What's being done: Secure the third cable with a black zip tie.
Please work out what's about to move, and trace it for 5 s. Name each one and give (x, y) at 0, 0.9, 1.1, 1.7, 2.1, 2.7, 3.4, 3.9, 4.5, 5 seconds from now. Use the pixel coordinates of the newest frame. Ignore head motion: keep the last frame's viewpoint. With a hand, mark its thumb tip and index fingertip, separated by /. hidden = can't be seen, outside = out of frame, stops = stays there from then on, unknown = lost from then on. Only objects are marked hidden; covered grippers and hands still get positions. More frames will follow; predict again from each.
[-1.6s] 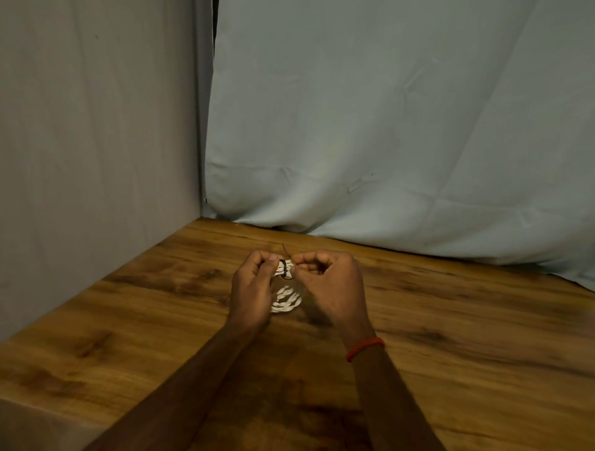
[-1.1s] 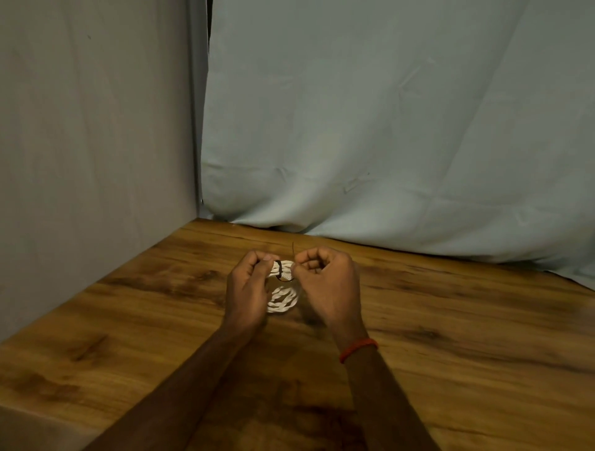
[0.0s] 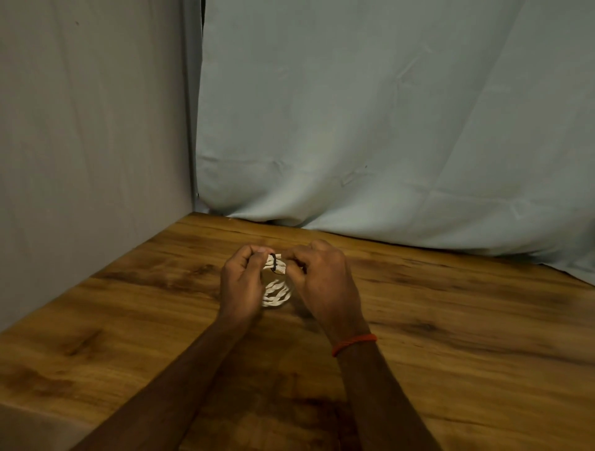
left hand: (262, 250)/(275, 252) (267, 250)/(278, 256) (264, 250)/(276, 255) (265, 250)/(277, 256) (262, 250)/(276, 255) (267, 251)/(277, 257) (276, 259)/(278, 252) (278, 264)/(280, 250) (279, 260)/(282, 252) (274, 254)/(277, 259)
right hand: (288, 261)/(283, 253) (285, 258)/(279, 250) (287, 263)/(283, 259) (286, 267)/(281, 253) (285, 264)/(282, 260) (280, 261)/(277, 251) (283, 262)/(294, 258) (288, 266)/(289, 261) (288, 264)/(287, 257) (284, 263)/(287, 239)

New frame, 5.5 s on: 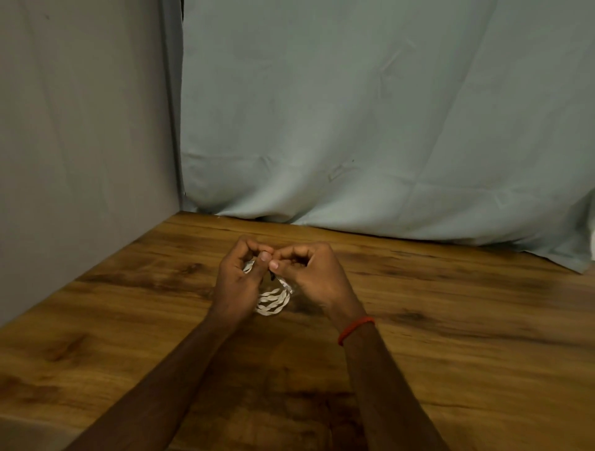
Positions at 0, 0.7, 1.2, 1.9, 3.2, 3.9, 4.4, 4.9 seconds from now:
coiled white twisted cable: (268, 286) (275, 292) (288, 295) (285, 296) (277, 290) (270, 277) (270, 269) (268, 269)
black zip tie: (272, 271) (278, 263) (300, 256) (287, 263) (274, 264) (279, 258) (277, 252) (275, 251)
left hand: (268, 252)/(270, 255) (270, 246)/(280, 236) (291, 267)/(295, 271) (274, 262)/(286, 256) (265, 257)/(278, 254) (265, 249)/(274, 243) (263, 247)/(268, 235) (260, 245)/(269, 235)
right hand: (269, 262)/(270, 260) (285, 247)/(285, 248) (310, 233)/(304, 240) (302, 236)/(301, 239) (283, 244)/(279, 252) (287, 238)/(289, 235) (292, 240)/(295, 233) (287, 252)/(287, 255)

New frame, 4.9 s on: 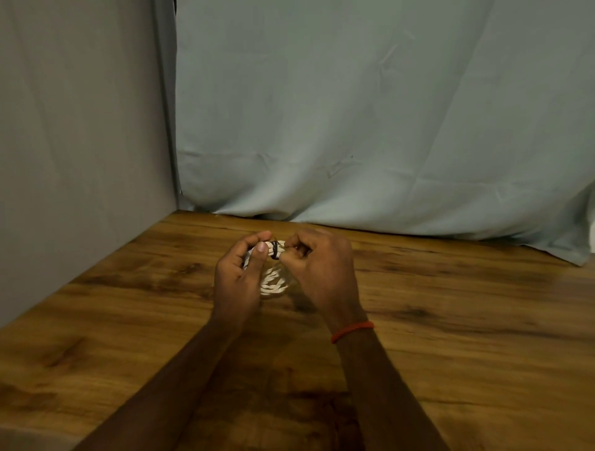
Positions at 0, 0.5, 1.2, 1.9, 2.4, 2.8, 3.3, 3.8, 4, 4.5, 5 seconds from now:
coiled white twisted cable: (269, 268) (264, 268) (270, 272) (267, 275) (267, 274) (267, 282) (280, 295) (288, 299) (282, 291) (280, 289) (303, 294)
black zip tie: (276, 250) (271, 250) (278, 255) (274, 257) (271, 256) (270, 266) (274, 273) (278, 277) (268, 267) (269, 266) (296, 270)
left hand: (260, 244)/(269, 233) (257, 243)/(265, 234) (264, 245)/(273, 237) (257, 246)/(269, 240) (256, 245)/(266, 242) (264, 249)/(274, 251) (274, 254)/(281, 263) (276, 262)/(292, 257) (264, 252)/(276, 263) (264, 249)/(277, 265) (290, 246)/(302, 258)
right hand: (288, 251)/(288, 254) (285, 250)/(280, 250) (289, 254)/(290, 251) (288, 258)/(289, 254) (279, 254)/(278, 248) (273, 257)/(276, 234) (280, 252)/(281, 251) (295, 276)/(287, 271) (278, 280)/(268, 275) (284, 250)/(284, 257) (302, 286)/(291, 253)

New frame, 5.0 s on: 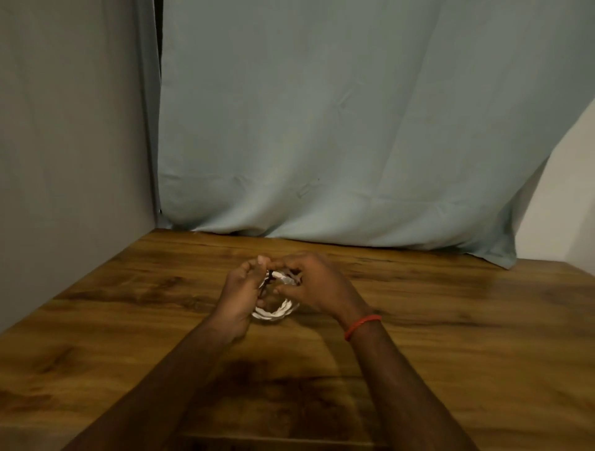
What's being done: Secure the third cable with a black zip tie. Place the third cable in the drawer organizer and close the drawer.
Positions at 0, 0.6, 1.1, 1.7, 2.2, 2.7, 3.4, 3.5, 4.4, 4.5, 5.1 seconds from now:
coiled white twisted cable: (274, 296) (385, 315) (579, 406) outside hidden hidden hidden hidden hidden hidden hidden
black zip tie: (269, 276) (389, 287) (580, 365) outside hidden hidden hidden hidden hidden hidden hidden
left hand: (264, 257)/(274, 267) (361, 289)/(362, 278) (522, 390)/(515, 366) outside outside outside unknown
right hand: (274, 290)/(264, 263) (371, 295)/(380, 282) (538, 361)/(565, 354) outside outside outside unknown

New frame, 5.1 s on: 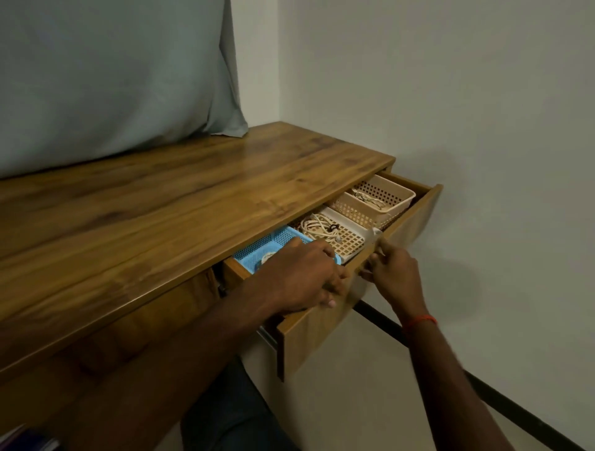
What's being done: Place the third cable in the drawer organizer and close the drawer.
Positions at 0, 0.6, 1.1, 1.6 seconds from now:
wooden drawer: (330, 246) (317, 239) (311, 230) (304, 232)
left hand: (337, 301)/(346, 287) (282, 255)/(285, 207) (258, 241)/(267, 201) (266, 240)/(266, 213)
right hand: (369, 252)/(364, 240) (320, 243)/(325, 222) (299, 237)/(307, 213) (282, 229)/(290, 214)

